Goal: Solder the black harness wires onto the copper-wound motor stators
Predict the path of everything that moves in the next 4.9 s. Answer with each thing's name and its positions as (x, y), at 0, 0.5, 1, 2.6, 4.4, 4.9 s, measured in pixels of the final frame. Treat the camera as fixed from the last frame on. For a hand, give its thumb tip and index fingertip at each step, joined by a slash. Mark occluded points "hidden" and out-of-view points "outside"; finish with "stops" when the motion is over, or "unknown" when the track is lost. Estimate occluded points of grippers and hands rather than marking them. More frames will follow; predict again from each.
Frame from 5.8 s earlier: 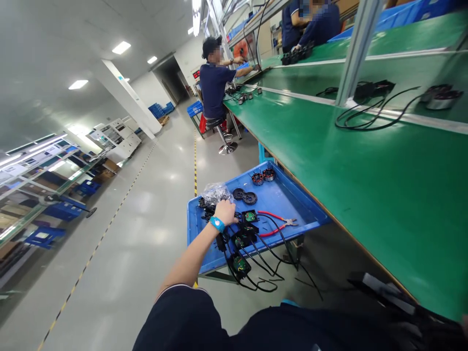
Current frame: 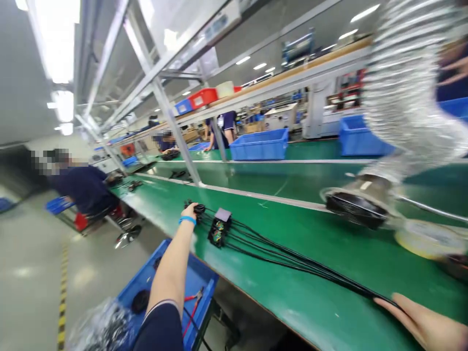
bunch of black harnesses with control boxes: hidden (209, 222) (214, 210) stops
bunch of black harnesses with control boxes: hidden hidden outside (143, 310) (208, 224) (208, 224)

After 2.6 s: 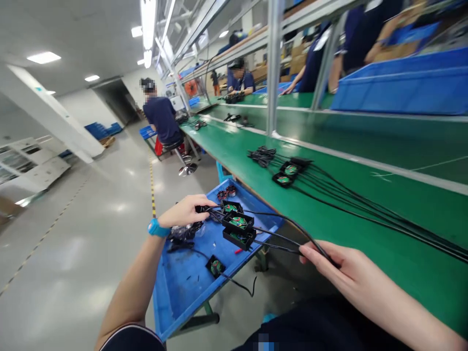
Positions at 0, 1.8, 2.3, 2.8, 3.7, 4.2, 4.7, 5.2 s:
bunch of black harnesses with control boxes: (238, 225) (290, 178) stops
black harness with control box: (215, 266) (215, 266) (215, 266) (212, 240) (298, 203) (287, 204) (301, 204) (300, 207)
left hand: (210, 213)/(220, 207) (246, 182)/(244, 170) (193, 257)/(202, 251) (187, 232)/(191, 233) (274, 183)/(276, 183) (265, 179)/(257, 178) (297, 207)/(296, 195) (306, 218)/(296, 197)

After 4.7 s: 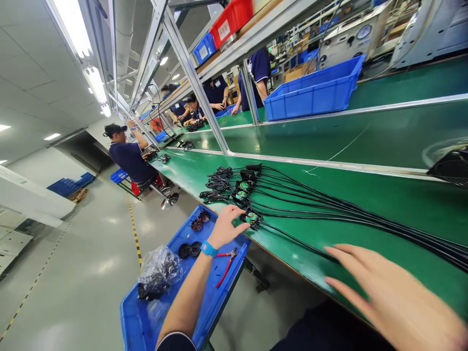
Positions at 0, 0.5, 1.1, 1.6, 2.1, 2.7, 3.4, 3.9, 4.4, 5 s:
black harness with control box: (252, 217) (252, 220) (252, 222) (252, 221) (252, 219) (252, 221) (254, 220) (248, 218) (236, 213) (233, 207)
left hand: (247, 222)/(245, 211) (258, 230)/(245, 212) (257, 232)/(253, 216) (258, 234)/(258, 221) (260, 238)/(259, 224) (258, 236)/(252, 218) (262, 238)/(255, 218) (217, 193)/(212, 190) (223, 180)/(209, 180) (222, 178)/(211, 177)

